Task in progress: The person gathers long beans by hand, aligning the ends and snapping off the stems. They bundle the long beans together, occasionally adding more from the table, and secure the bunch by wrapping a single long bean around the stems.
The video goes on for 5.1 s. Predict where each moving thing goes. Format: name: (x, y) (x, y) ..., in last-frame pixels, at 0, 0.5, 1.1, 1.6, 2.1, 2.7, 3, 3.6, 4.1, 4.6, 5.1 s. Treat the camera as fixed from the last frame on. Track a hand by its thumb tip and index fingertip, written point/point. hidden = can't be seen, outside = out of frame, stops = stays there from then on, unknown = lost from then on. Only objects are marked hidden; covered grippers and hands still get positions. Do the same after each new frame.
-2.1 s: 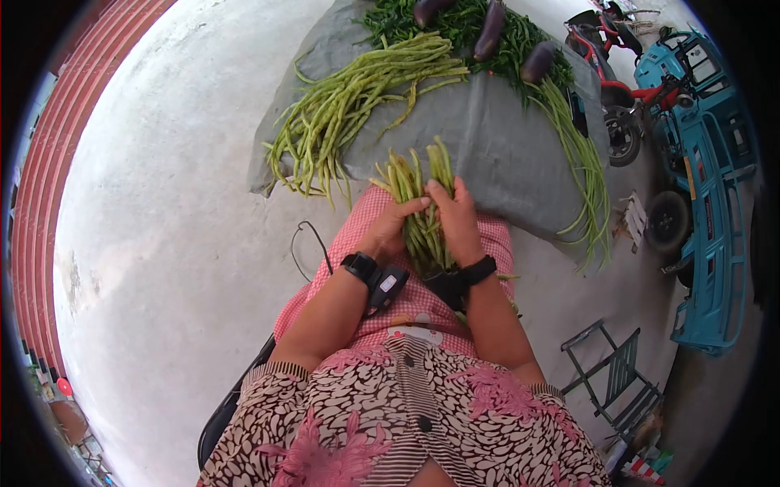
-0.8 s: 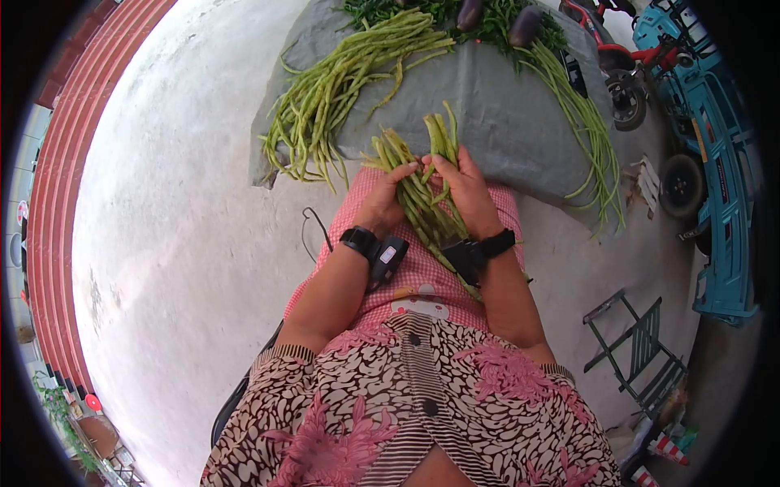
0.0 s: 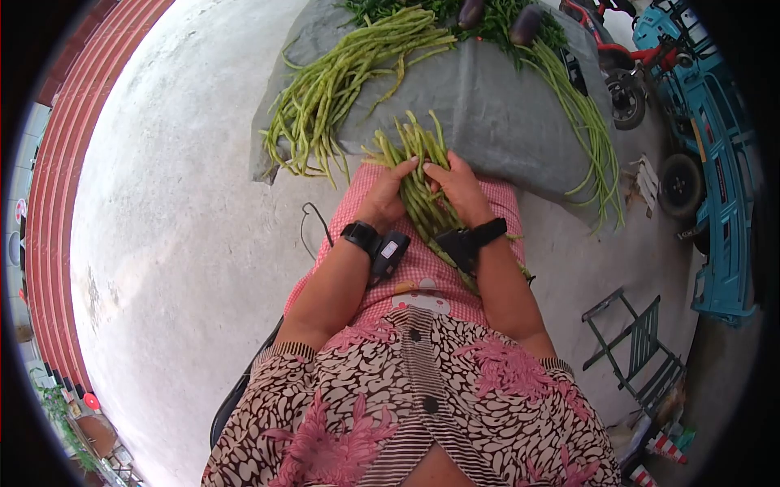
handful of green long beans: (436, 164) (454, 162) (473, 164) (470, 161) (436, 166) (487, 170) (568, 196) (511, 152) (459, 155) (448, 155) (430, 164)
left hand: (413, 158)/(428, 163) (411, 160)/(426, 159) (412, 156)/(422, 149) (417, 161)/(422, 151) (420, 164)/(428, 155) (414, 160)/(423, 152) (408, 154)/(417, 149) (408, 159)/(415, 148) (413, 167)/(422, 146) (418, 174)/(427, 143) (412, 176)/(428, 158)
right hand: (426, 165)/(425, 162) (446, 151)/(441, 153) (470, 143)/(465, 149) (467, 144)/(461, 148) (425, 164)/(434, 157) (481, 150)/(481, 152) (613, 162)/(610, 167) (497, 132)/(503, 130) (443, 146)/(447, 143) (433, 155)/(438, 148) (424, 173)/(431, 155)

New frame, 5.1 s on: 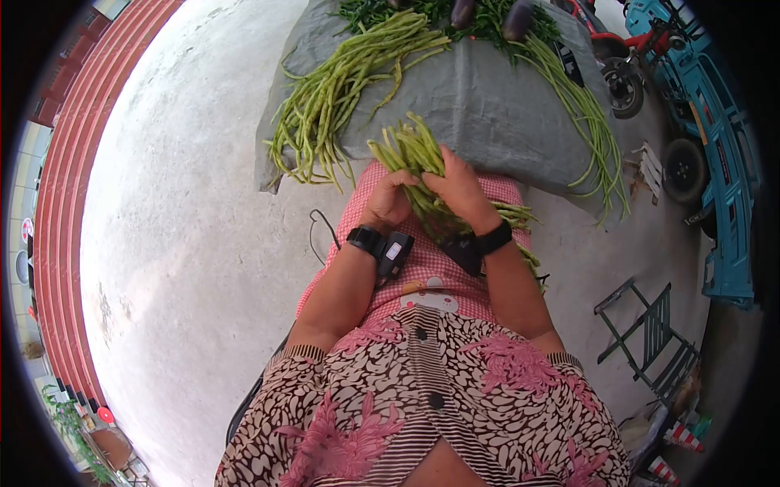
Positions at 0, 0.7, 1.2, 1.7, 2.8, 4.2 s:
bunch of green long beans: (422, 198) (418, 196) (418, 193) (424, 207) (439, 209) (404, 182)
handful of green long beans: (431, 164) (446, 165) (448, 168) (667, 101) (272, 108) hidden
left hand: (415, 178)/(430, 158) (416, 162)/(420, 155) (418, 164)/(415, 153) (417, 163)/(420, 160) (420, 161)/(426, 161) (376, 141)/(380, 146)

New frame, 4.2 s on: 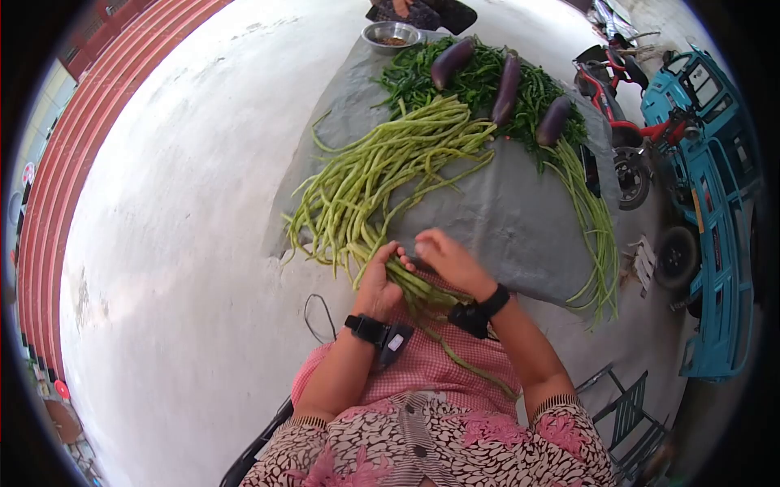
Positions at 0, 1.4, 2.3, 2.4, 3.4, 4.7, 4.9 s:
bunch of green long beans: (412, 286) (450, 329) (451, 337) (450, 332) (451, 321) stops
left hand: (393, 242)/(396, 247) (446, 288)/(460, 288) (443, 285)/(453, 270) (442, 289)/(457, 269) (446, 282)/(464, 276) (447, 294)/(462, 268) (450, 292)/(460, 263)
right hand: (418, 253)/(422, 233) (436, 329)/(437, 336) (502, 374)/(510, 357) (480, 344)/(487, 325) (501, 283)/(492, 280) (460, 287)/(459, 279) (476, 281)/(469, 279)

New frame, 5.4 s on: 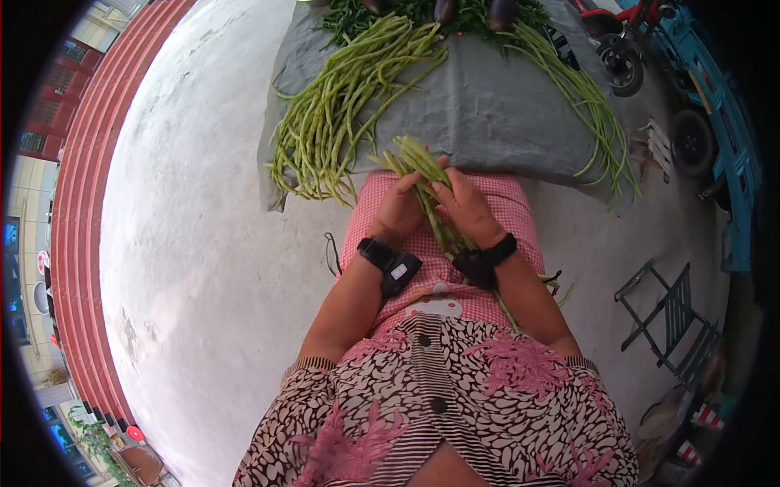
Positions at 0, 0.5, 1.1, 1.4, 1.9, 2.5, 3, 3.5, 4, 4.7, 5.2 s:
bunch of green long beans: (436, 217) (452, 222) (451, 215) (445, 211) (455, 209) (450, 210) (446, 208) (438, 218) stops
left hand: (419, 173)/(430, 152) (415, 170)/(429, 148) (414, 173)/(432, 152) (420, 176)/(439, 156) (415, 178)/(430, 150) (419, 166)/(436, 157) (418, 165)/(439, 160) (422, 169)/(436, 171) (390, 161)/(399, 168) (406, 172)/(415, 161) (402, 180)/(416, 163)
right hand: (433, 185)/(440, 178) (459, 168)/(456, 163) (448, 174)/(443, 164) (428, 185)/(430, 172) (447, 181)/(439, 172) (442, 185)/(441, 169) (432, 188)/(431, 178) (417, 211)/(423, 183) (484, 275)/(476, 256) (468, 220)/(468, 202) (453, 169)/(448, 167)

